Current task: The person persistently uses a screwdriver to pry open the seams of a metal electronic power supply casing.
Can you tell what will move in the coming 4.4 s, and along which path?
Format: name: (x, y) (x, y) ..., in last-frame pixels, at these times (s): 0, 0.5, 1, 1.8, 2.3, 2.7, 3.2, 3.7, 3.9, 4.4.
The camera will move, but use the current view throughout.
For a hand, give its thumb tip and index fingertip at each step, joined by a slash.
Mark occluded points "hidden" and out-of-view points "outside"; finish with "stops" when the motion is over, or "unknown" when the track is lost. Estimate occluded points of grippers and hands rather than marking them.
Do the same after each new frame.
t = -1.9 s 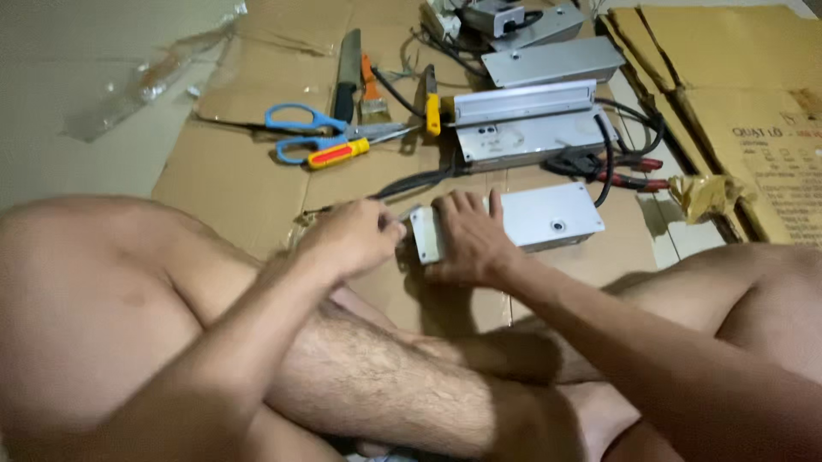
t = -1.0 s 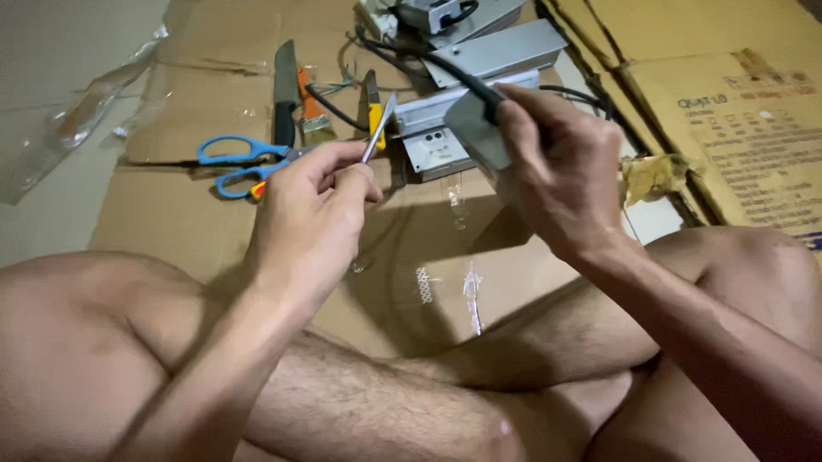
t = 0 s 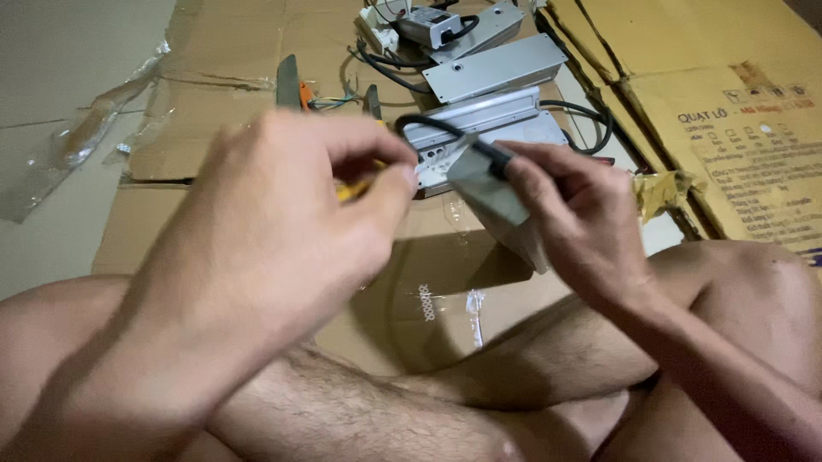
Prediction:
silver metal power supply with black cables: (503, 205) (590, 169) (579, 171) (540, 156) (506, 222) (510, 217) (488, 237) (473, 243) stops
flat screwdriver with amber wooden handle: (398, 169) (428, 196) (441, 234) (355, 232) (377, 227) (391, 224) (407, 222) (381, 229) (370, 231) (356, 257)
left hand: (399, 171)/(424, 174) (433, 196)/(447, 202) (439, 235)/(454, 235) (386, 237)/(377, 257) (417, 255)/(381, 246) (434, 273)/(417, 233) (411, 268)/(404, 243) (396, 275)/(378, 262) (398, 267)/(375, 256) (351, 261)/(362, 297)
right hand: (514, 167)/(497, 146) (673, 75)/(644, 93) (663, 85)/(654, 48) (602, 82)/(626, 100) (596, 198)/(571, 176) (595, 191)/(581, 171) (599, 174)/(557, 195) (640, 153)/(602, 192) (644, 187)/(616, 207) (594, 207)/(615, 203)

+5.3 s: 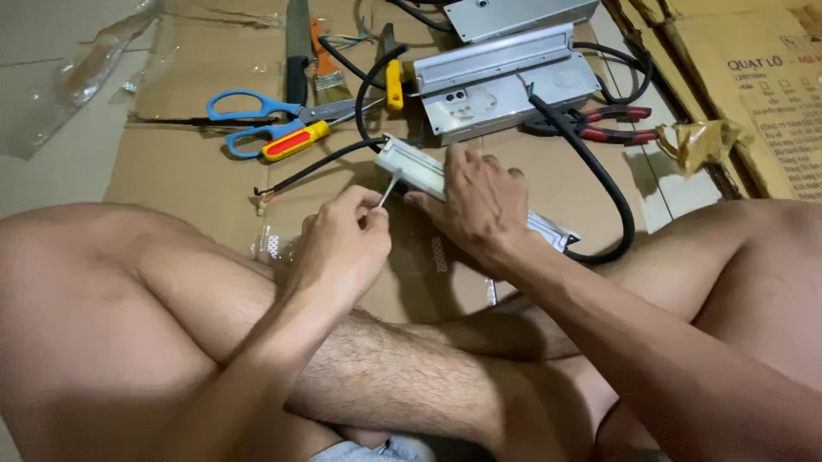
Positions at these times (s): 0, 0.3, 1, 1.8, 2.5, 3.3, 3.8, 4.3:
flat screwdriver with amber wooden handle: (376, 212) (373, 211) (383, 192) (379, 187) (375, 183) (351, 186) hidden hidden
left hand: (378, 213)/(384, 206) (373, 213)/(389, 196) (372, 202)/(404, 202) (374, 179)/(386, 201) (382, 192)/(390, 180) (341, 194)/(369, 204) (353, 183)/(359, 194) (337, 156)/(348, 161)
right hand: (413, 196)/(455, 178) (418, 207)/(447, 187) (415, 218)/(459, 201) (415, 216)/(453, 194) stops

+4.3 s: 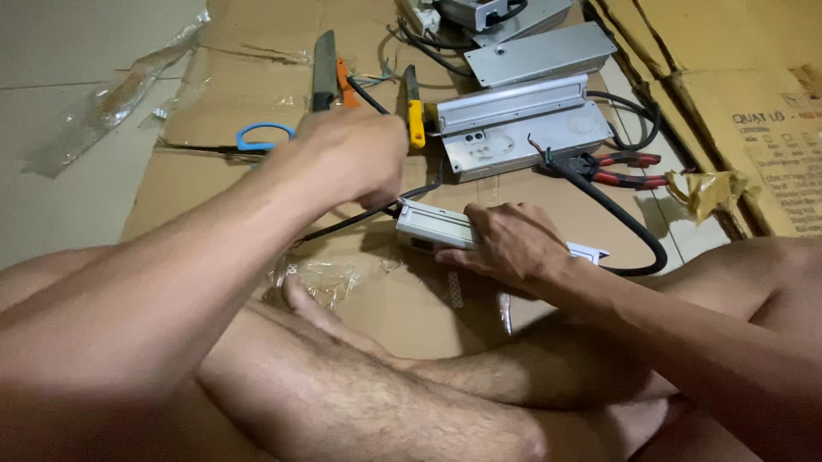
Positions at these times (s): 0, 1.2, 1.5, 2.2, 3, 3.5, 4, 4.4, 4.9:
flat screwdriver with amber wooden handle: hidden (374, 203) (376, 202) (380, 205) (378, 215) (376, 221) (405, 234) (414, 218) (478, 185)
small knife with yellow handle: (415, 108) (415, 108) (415, 108) (415, 108) (415, 108) (415, 108) (415, 108) (419, 106) (356, 187)
left hand: (366, 192)/(376, 196) (366, 203)/(383, 203) (361, 202)/(379, 208) (377, 205)/(369, 217) (376, 201)/(376, 199) (366, 233)/(380, 225) (376, 130)/(380, 143) (404, 112)/(421, 122) (360, 202)/(347, 235)
right hand: (441, 255)/(473, 231) (445, 257)/(474, 231) (445, 258)/(476, 237) (437, 256)/(481, 234) (442, 257)/(473, 234) (436, 259)/(473, 236) (438, 233)/(424, 210) (445, 222)/(439, 208) (498, 203)/(520, 209)

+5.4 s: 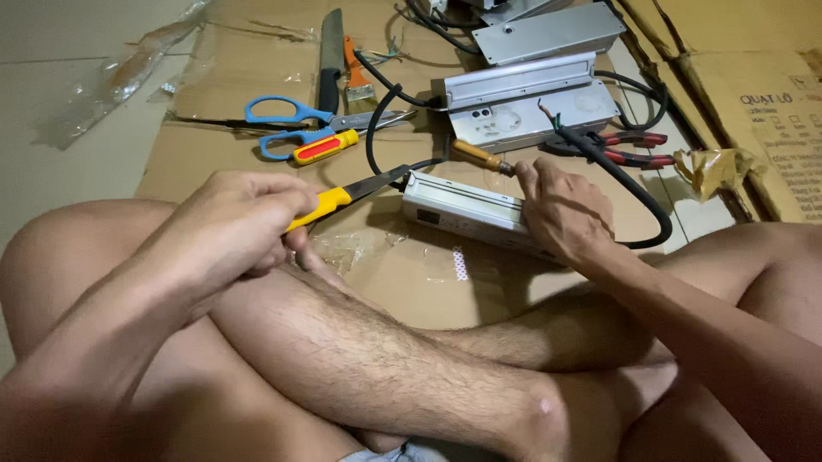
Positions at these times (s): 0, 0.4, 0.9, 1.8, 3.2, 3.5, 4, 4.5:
flat screwdriver with amber wooden handle: (498, 164) (544, 130) (519, 137) (499, 151) stops
small knife with yellow handle: (339, 196) (338, 207) (335, 203) (380, 248) (391, 255) (386, 256) (413, 254) (352, 241)
left hand: (307, 198)/(315, 224) (299, 212)/(340, 197) (289, 199)/(339, 201) (398, 213)/(399, 233) (410, 229)/(413, 238) (408, 227)/(418, 231) (440, 212)/(443, 229) (365, 203)/(369, 210)
right hand: (524, 164)/(536, 192) (538, 145)/(542, 192) (519, 151)/(532, 181) (501, 164)/(518, 205) (495, 165)/(510, 199) (494, 164)/(512, 200) (499, 166)/(514, 200) (501, 170)/(516, 206)

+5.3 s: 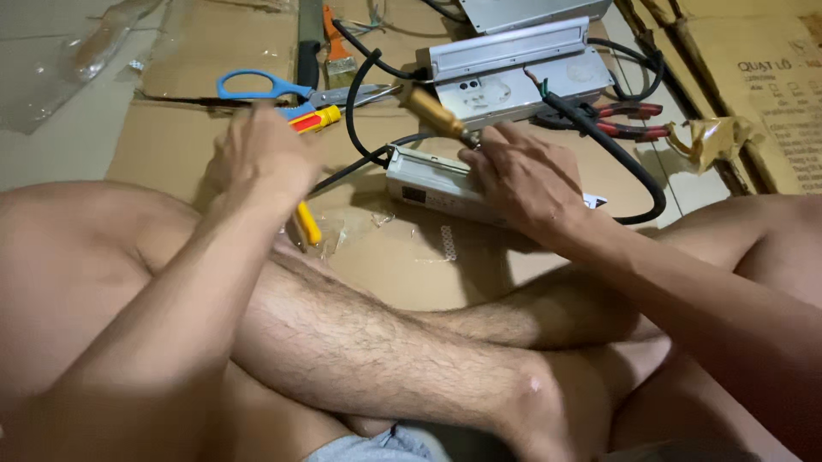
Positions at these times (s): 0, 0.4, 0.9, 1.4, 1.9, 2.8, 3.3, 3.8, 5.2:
flat screwdriver with amber wooden handle: (459, 130) (418, 144) (356, 166) (362, 164) (369, 162) (345, 189) (352, 173) (375, 161) (408, 173)
left hand: (307, 141)/(275, 123) (387, 177)/(389, 190) (345, 174)/(371, 182) (369, 180)/(374, 186) (360, 185)/(370, 192) (338, 198)/(362, 186) (345, 182)/(367, 182) (361, 156)/(361, 173) (395, 188)/(410, 207)
right hand: (466, 152)/(490, 164) (418, 182)/(422, 151) (420, 198)/(462, 186) (418, 198)/(461, 187) (416, 197)/(459, 185) (439, 215)/(474, 185) (437, 217)/(468, 184) (435, 213)/(465, 181) (451, 170)/(467, 189)

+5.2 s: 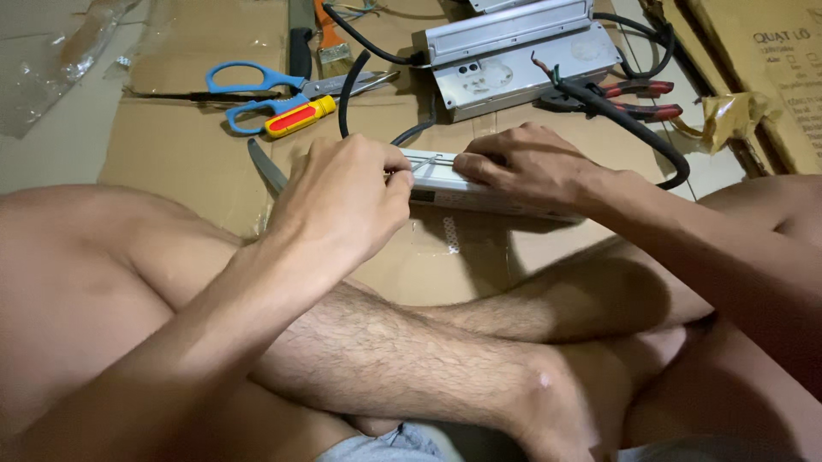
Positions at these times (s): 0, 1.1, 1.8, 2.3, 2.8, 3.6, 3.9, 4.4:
silver metal power supply with black cables: (488, 185) (501, 178) stops
flat screwdriver with amber wooden handle: (406, 160) (428, 176) (432, 172) (431, 171) (431, 158) (425, 170) (430, 170) (436, 167)
left hand: (392, 177)/(409, 196) (420, 235)/(422, 191) (427, 238)/(429, 189) (421, 195)/(429, 191) (422, 179)/(422, 203) (396, 213)/(419, 177) (410, 204)/(422, 190) (427, 198)/(432, 185)
right hand: (452, 155)/(469, 175) (458, 140)/(478, 173) (449, 143)/(465, 169) (448, 175)/(472, 167) (449, 205)/(480, 172) (459, 196)/(480, 176) (463, 196)/(477, 171) (450, 195)/(477, 167)

